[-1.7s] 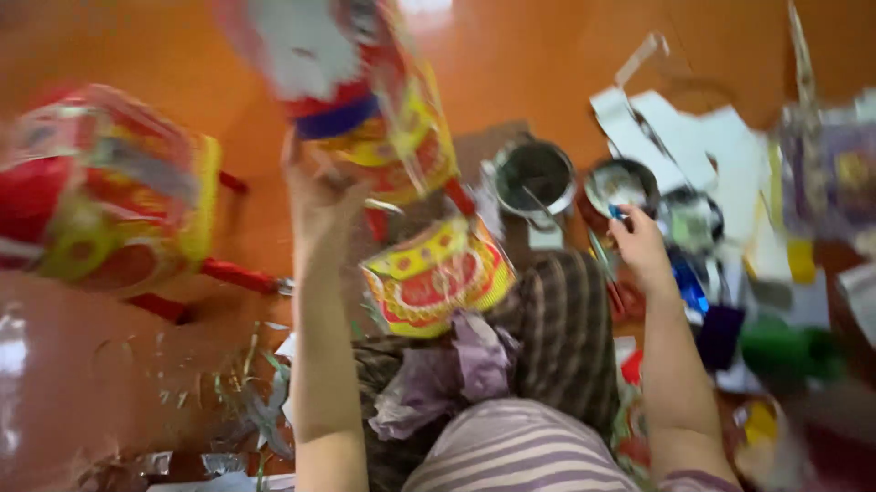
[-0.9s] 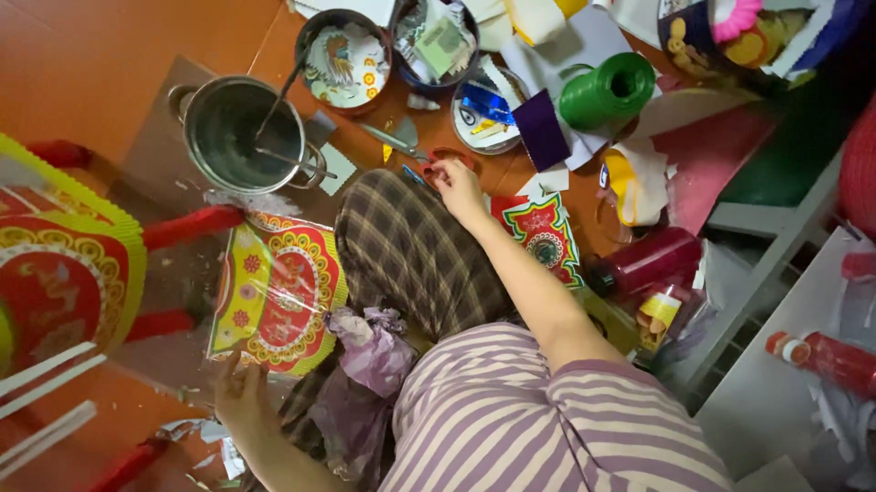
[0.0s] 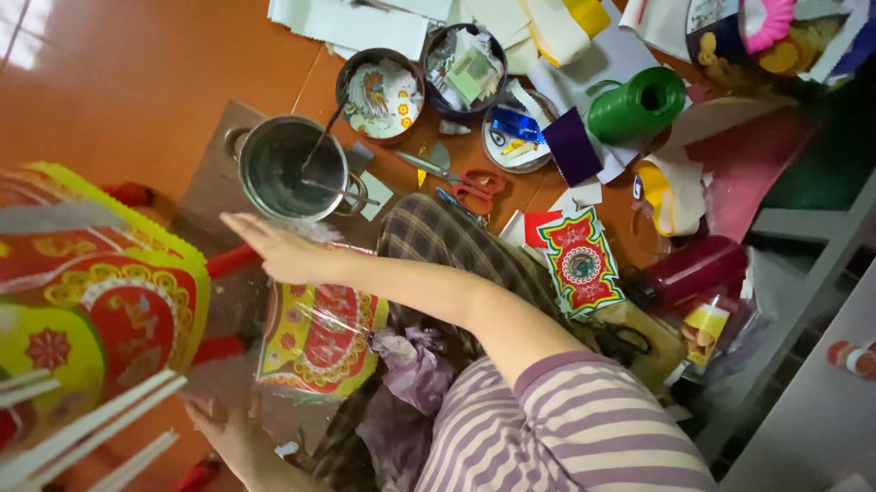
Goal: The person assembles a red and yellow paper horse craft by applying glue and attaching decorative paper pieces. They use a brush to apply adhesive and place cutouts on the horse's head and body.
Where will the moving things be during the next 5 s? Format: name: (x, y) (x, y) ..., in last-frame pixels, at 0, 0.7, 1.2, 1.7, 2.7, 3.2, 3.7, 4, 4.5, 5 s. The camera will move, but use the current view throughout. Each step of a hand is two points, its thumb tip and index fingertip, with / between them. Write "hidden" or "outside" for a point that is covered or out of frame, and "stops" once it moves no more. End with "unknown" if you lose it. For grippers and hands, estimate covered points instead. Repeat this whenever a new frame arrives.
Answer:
red paper horse with blue bridle: (89, 294) outside outside outside outside stops
red paper horse with plain face: outside outside outside outside outside (101, 462) (101, 385) (164, 281) (170, 230) (169, 229)
left hand: (233, 397)/(183, 399) (166, 361)/(153, 354) (286, 345)/(289, 350) (296, 351)/(299, 357) outside outside (189, 486)/outside (247, 408)/(210, 413) (266, 367)/(221, 374) (294, 386)/(240, 398)
right hand: (273, 259)/(224, 216) (229, 286)/(227, 266) (127, 145)/(127, 133) (175, 121)/(187, 99) (334, 389)/(336, 390) (236, 468)/(200, 451) (215, 400)/(189, 383) (292, 325)/(273, 303) (294, 306)/(281, 274) (359, 247)/(366, 235)

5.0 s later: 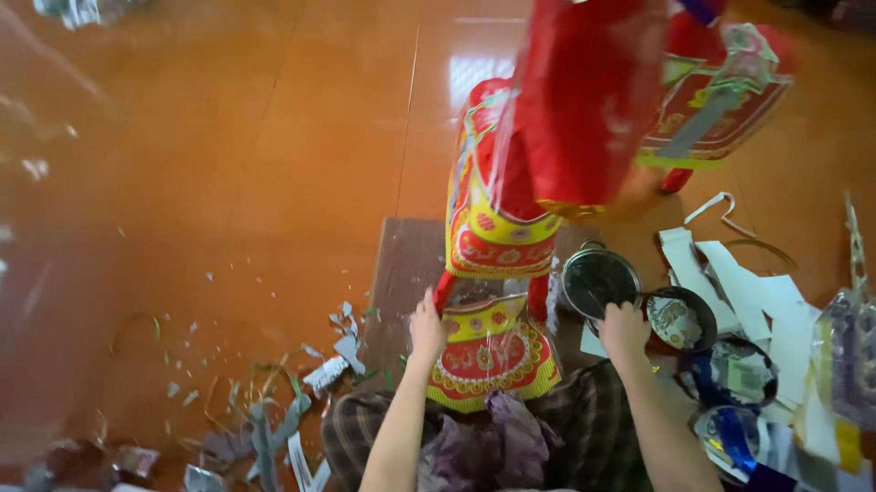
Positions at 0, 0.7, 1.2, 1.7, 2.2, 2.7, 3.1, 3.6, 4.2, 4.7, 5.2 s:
red paper horse with plain face: (509, 184) (539, 206) (540, 208) (540, 204) (533, 207) (539, 214) (541, 216) (534, 217) (530, 213) stops
long glue brush: hidden (573, 317) (657, 212) (666, 174) (636, 179) (692, 116) (692, 142) (715, 103) (689, 164) (656, 118) (679, 97)
left hand: (455, 325)/(428, 290) (544, 201)/(475, 140) (567, 184)/(485, 122) (559, 196)/(483, 128) (556, 194)/(485, 131) (561, 200)/(527, 148) (564, 197)/(533, 152) (560, 202)/(529, 150) (548, 199)/(519, 156) stops
right hand: (599, 320)/(610, 320) (576, 340)/(574, 336) (656, 264)/(654, 258) (702, 207)/(698, 190) (676, 202)/(665, 196) (749, 110)/(729, 86) (713, 148)/(708, 139) (779, 82)/(747, 88) (737, 179)/(728, 159) (704, 125)/(696, 118) (736, 150)/(730, 121)

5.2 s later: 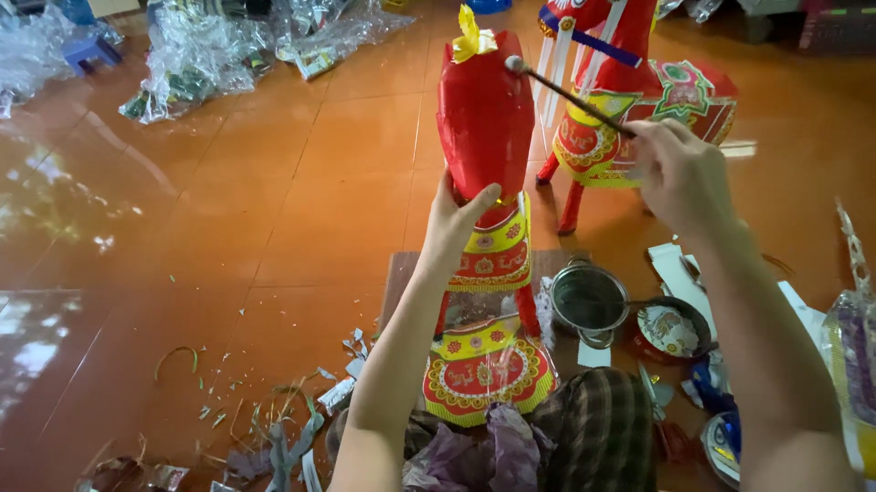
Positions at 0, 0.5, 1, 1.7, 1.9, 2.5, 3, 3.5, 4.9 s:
red paper horse with plain face: (489, 212) (482, 230) (491, 230) (501, 215) (500, 208) (498, 209) (489, 209) (485, 210) (492, 227)
long glue brush: (589, 109) (597, 309) (580, 347) (495, 270) (490, 260) (485, 261) (536, 248) (510, 246) (601, 317)
left hand: (494, 190)/(473, 161) (479, 217)/(434, 173) (416, 257)/(430, 238) (434, 203)/(482, 195) (438, 193)/(481, 192) (435, 191)/(470, 192) (425, 192)/(472, 189) (417, 191)/(461, 187) (435, 272)/(446, 270)
right hand: (642, 146)/(629, 123) (612, 314)/(610, 316) (580, 356)/(577, 367) (511, 312)/(506, 310) (504, 306)/(498, 300) (497, 303)/(485, 293) (535, 294)/(530, 280) (511, 284)/(509, 274) (603, 328)/(607, 336)

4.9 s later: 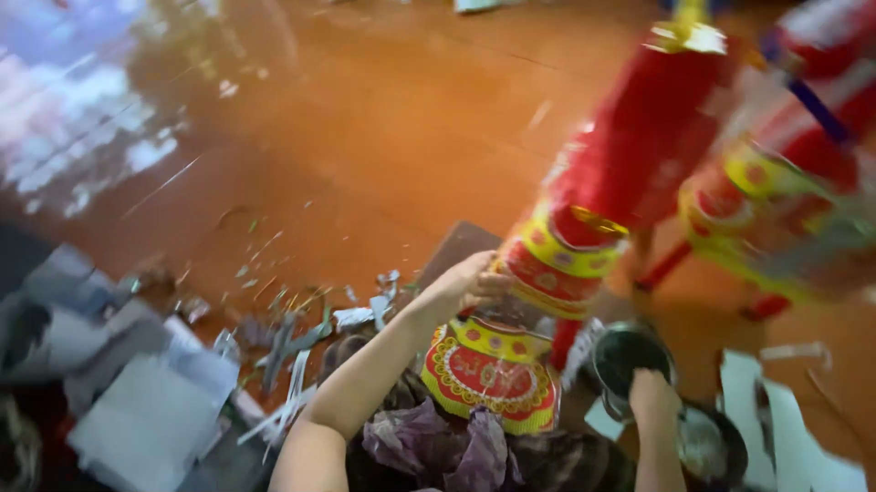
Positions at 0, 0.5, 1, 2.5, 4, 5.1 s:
red paper horse with plain face: (575, 232) (571, 233) (570, 230) (462, 247) stops
left hand: (497, 256)/(508, 256) (444, 295)/(448, 294) (454, 313)/(455, 312) (387, 269)/(384, 264) (125, 458)/(117, 450) (174, 477)/(161, 471)

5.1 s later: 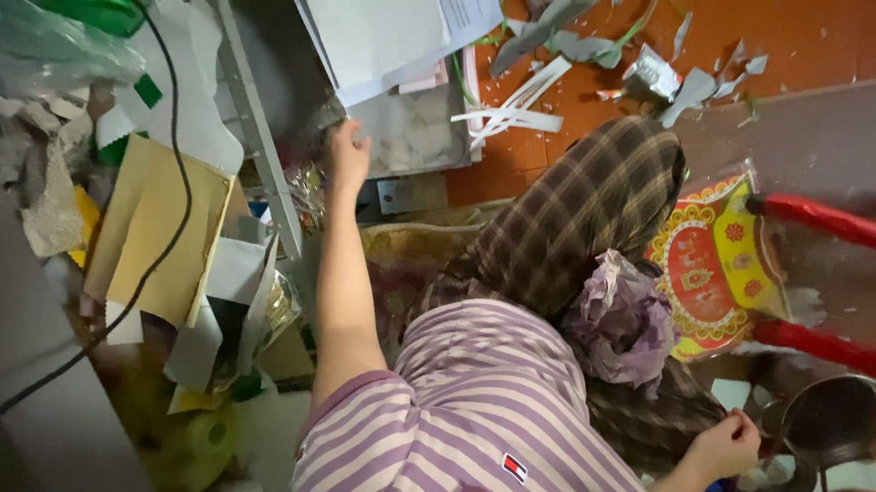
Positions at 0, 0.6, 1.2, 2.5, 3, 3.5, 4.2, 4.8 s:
blue banknote: hidden hidden hidden (444, 183) (601, 284) outside outside outside
beige folded banknote: hidden hidden hidden (448, 183) (616, 230) (634, 375) hidden hidden
left hand: (365, 142)/(359, 126) (389, 147)/(399, 126) (429, 185)/(416, 174) (431, 195)/(436, 191) (620, 264)/(611, 256) (634, 382)/(612, 383) outside (511, 488)/outside
right hand: (740, 416)/(739, 410) (746, 430)/(746, 421) (765, 443)/(758, 434) unknown

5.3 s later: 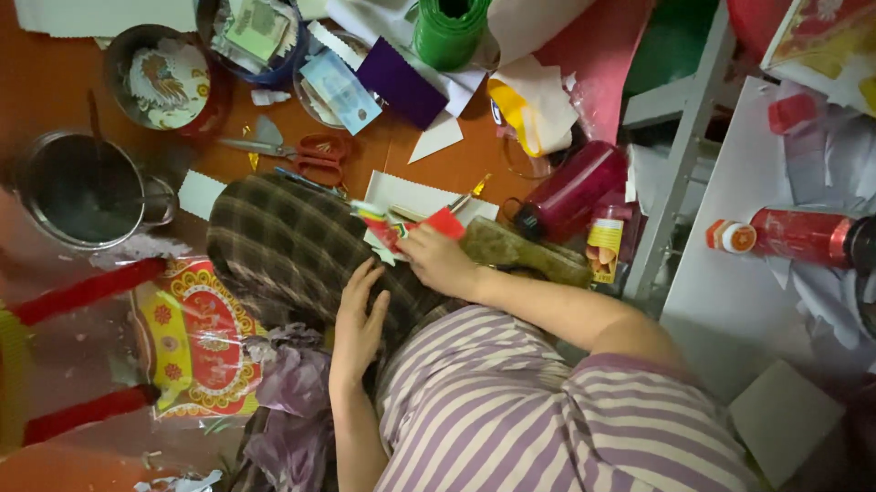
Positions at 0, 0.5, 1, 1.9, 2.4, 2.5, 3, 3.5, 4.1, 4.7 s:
red and green ornate paper cutouts: (397, 230) (406, 137) (440, 210) (421, 213) stops
yellow and white paper scrap: (534, 107) (534, 107) (534, 107) (621, 61) (547, 101) (547, 101) (547, 101) (547, 101) (547, 101) hidden
left hand: (386, 293)/(385, 270) (386, 295)/(385, 269) (387, 291)/(386, 268) (385, 291)/(386, 267) (387, 294)/(384, 268) (385, 294)/(380, 267) (380, 290)/(373, 263) (382, 285)/(375, 261) (317, 320)/(294, 288) outside
right hand: (407, 256)/(396, 244) (445, 164)/(445, 165) (451, 188)/(426, 151) (612, 99)/(609, 95) (571, 36)/(571, 31) outside outside outside outside (59, 424)/(35, 439)

